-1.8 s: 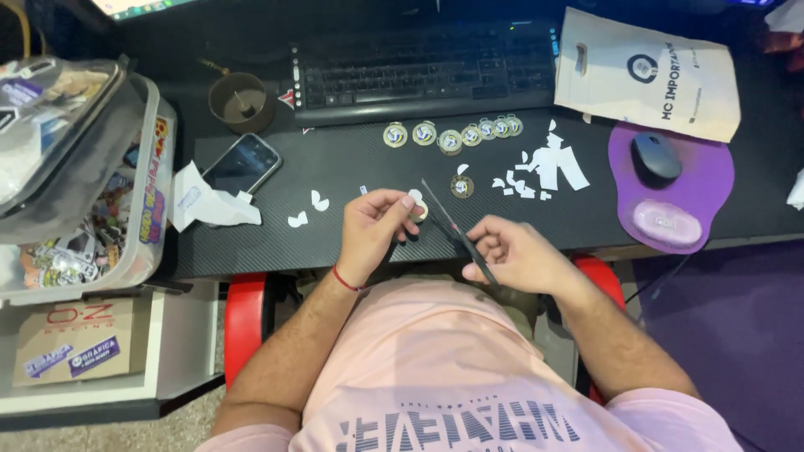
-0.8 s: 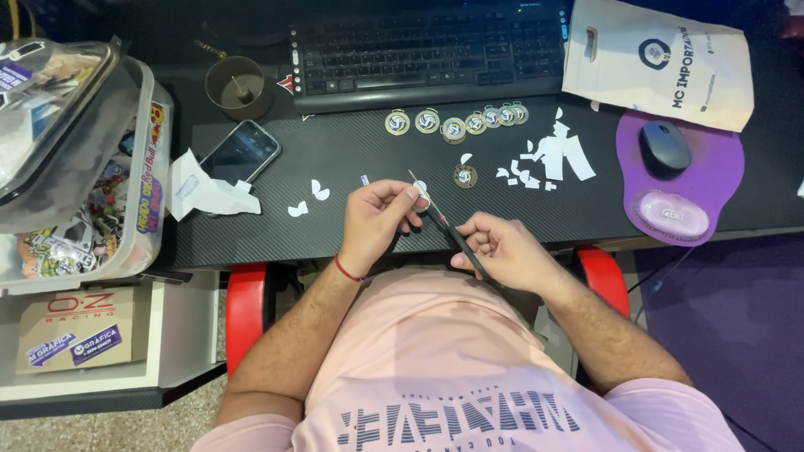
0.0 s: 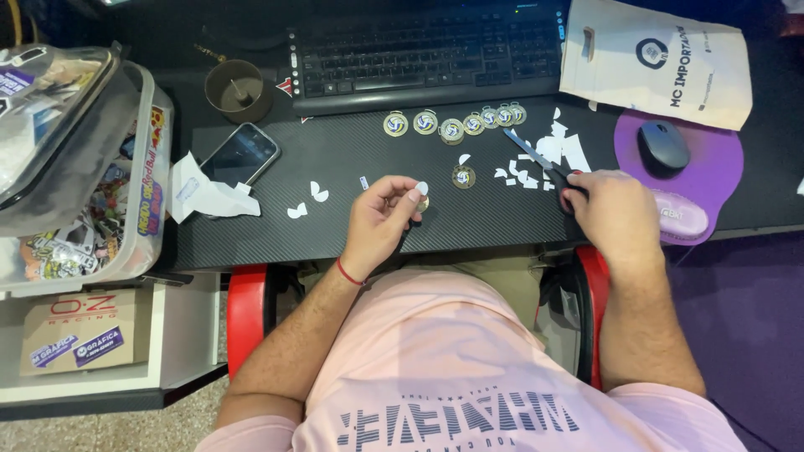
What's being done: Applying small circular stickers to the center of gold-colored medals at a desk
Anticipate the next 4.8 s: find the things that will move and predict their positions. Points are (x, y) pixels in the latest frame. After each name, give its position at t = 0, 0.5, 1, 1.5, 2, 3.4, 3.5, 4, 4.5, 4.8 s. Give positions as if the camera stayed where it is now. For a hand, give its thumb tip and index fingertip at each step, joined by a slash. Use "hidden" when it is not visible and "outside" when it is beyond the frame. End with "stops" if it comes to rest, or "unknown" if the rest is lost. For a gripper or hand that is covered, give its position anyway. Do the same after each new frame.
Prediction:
round logo sticker: (421, 188) (455, 244) (438, 224) (433, 211) (443, 196) (425, 195) stops
left hand: (417, 193)/(421, 189) (440, 238)/(451, 245) (425, 211)/(428, 206) (428, 213)/(429, 216) (420, 214)/(408, 191) (419, 202)/(421, 174) (418, 200)/(422, 174) (416, 197)/(416, 174) stops
right hand: (567, 194)/(571, 180) (455, 234)/(446, 237) (441, 218)/(442, 222) (435, 211)/(434, 204) (450, 194)/(449, 195) (433, 196)/(434, 190) (430, 198)/(433, 190) (431, 197)/(430, 180) (431, 201)/(428, 185) (433, 199)/(431, 173)

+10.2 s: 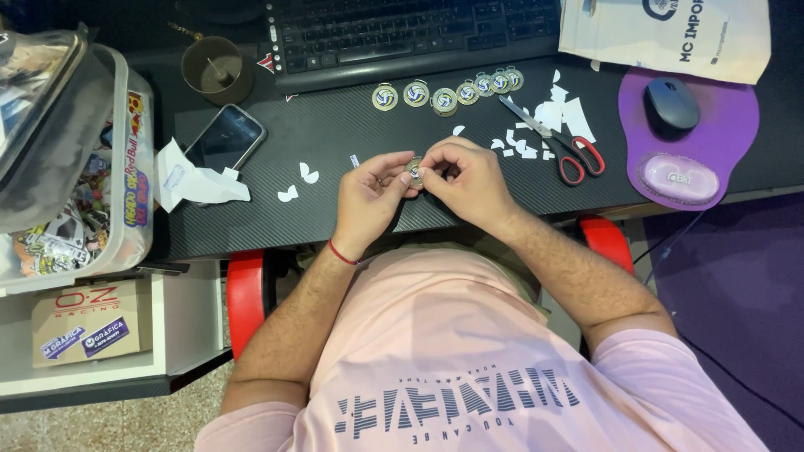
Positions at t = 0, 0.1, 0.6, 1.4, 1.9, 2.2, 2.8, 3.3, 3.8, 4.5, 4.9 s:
right hand: (422, 168)/(425, 169) (422, 169)/(425, 169) (421, 169)/(424, 169) (434, 166)/(425, 155) (426, 173)/(418, 163) (425, 172)/(420, 168) (420, 170)/(423, 169) (421, 171)/(424, 167) (432, 167)/(424, 160) (424, 178)/(420, 171) (422, 185)/(419, 190)

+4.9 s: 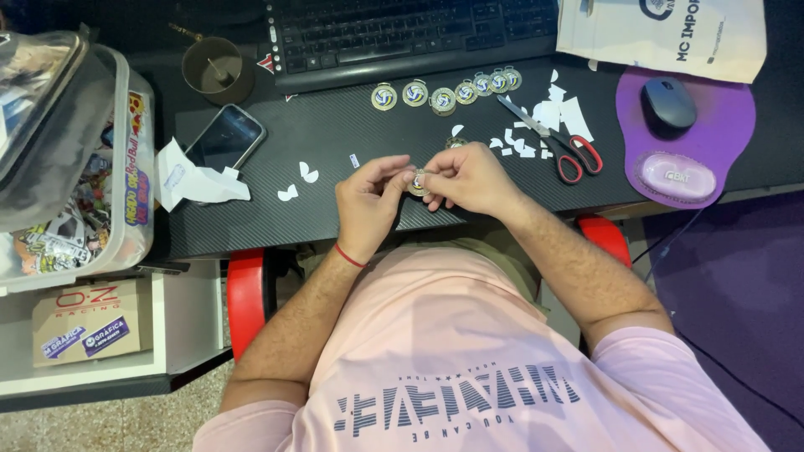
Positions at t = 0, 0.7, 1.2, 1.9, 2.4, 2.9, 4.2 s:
gold medal: (418, 181) (424, 160) (417, 164) (415, 163) (418, 175) (425, 173) (426, 188)
tiny rectangular label sticker: (354, 161) (354, 161) (354, 161) (354, 161) (354, 161) (354, 161) (388, 218)
white half-round backing paper: hidden hidden (420, 173) (418, 171) hidden hidden (328, 141)
left hand: (410, 171)/(407, 154) (417, 176)/(420, 162) (415, 176)/(416, 169) (408, 171)/(411, 168) (400, 170)/(401, 165) (403, 171)/(404, 164) (402, 240)/(393, 225)
right hand: (421, 184)/(419, 189) (426, 171)/(417, 169) (423, 174)/(410, 172) (421, 174)/(407, 172) (421, 170)/(413, 174) (419, 187)/(414, 174) (426, 184)/(421, 176)

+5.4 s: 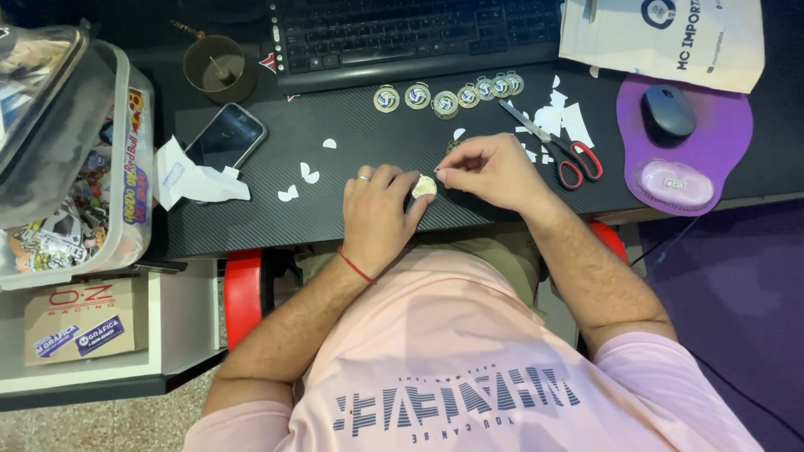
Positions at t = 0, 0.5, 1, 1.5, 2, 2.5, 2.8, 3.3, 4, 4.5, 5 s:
tiny rectangular label sticker: (437, 171) (422, 163) (418, 162) hidden hidden hidden (429, 174) (435, 195) (437, 189) (439, 185) (428, 186)
left hand: (429, 197)/(416, 180) (418, 169)/(419, 163) (414, 167)/(418, 162) (420, 180)/(421, 174) (423, 186)/(425, 178) (421, 187)/(428, 179) (419, 187)/(430, 178) (431, 200)/(434, 205) (425, 205)/(425, 181) (413, 202)/(410, 170) (417, 186)/(417, 166)
right hand: (441, 175)/(437, 170) (425, 178)/(424, 161) (421, 179)/(417, 158) (423, 180)/(417, 165) (426, 183)/(415, 169) (427, 183)/(418, 170) (430, 182)/(420, 169) (436, 191)/(431, 189) (450, 199)/(447, 187) (448, 186)/(451, 186) (437, 185)/(437, 182)

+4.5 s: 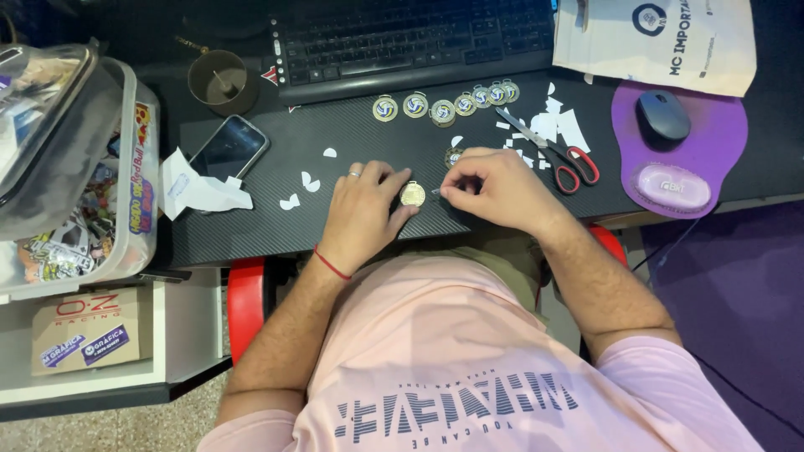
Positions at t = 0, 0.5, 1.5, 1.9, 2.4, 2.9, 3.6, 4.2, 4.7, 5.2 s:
gold medal: (412, 195) (413, 183) (419, 186) (418, 186) (418, 187) (417, 189) (413, 187) (424, 183) (402, 191) (401, 199)
tiny rectangular label sticker: (436, 191) (425, 192) (419, 192) (418, 192) (418, 191) (418, 190) hidden hidden hidden hidden
left hand: (411, 208)/(408, 177) (415, 192)/(416, 173) (409, 195)/(413, 167) (409, 195)/(413, 167) (412, 196)/(413, 168) (410, 193)/(410, 167) (406, 194)/(411, 170) (415, 196)/(412, 170) (408, 198)/(408, 181) (206, 211)/(181, 208)
right hand: (445, 192)/(448, 191) (435, 191)/(434, 189) (425, 191)/(426, 189) (423, 191)/(427, 188) (424, 192)/(430, 192) (434, 191)/(431, 174) (421, 191)/(416, 188) (429, 171)/(429, 176) (414, 189)/(413, 186) (409, 197)/(407, 192)

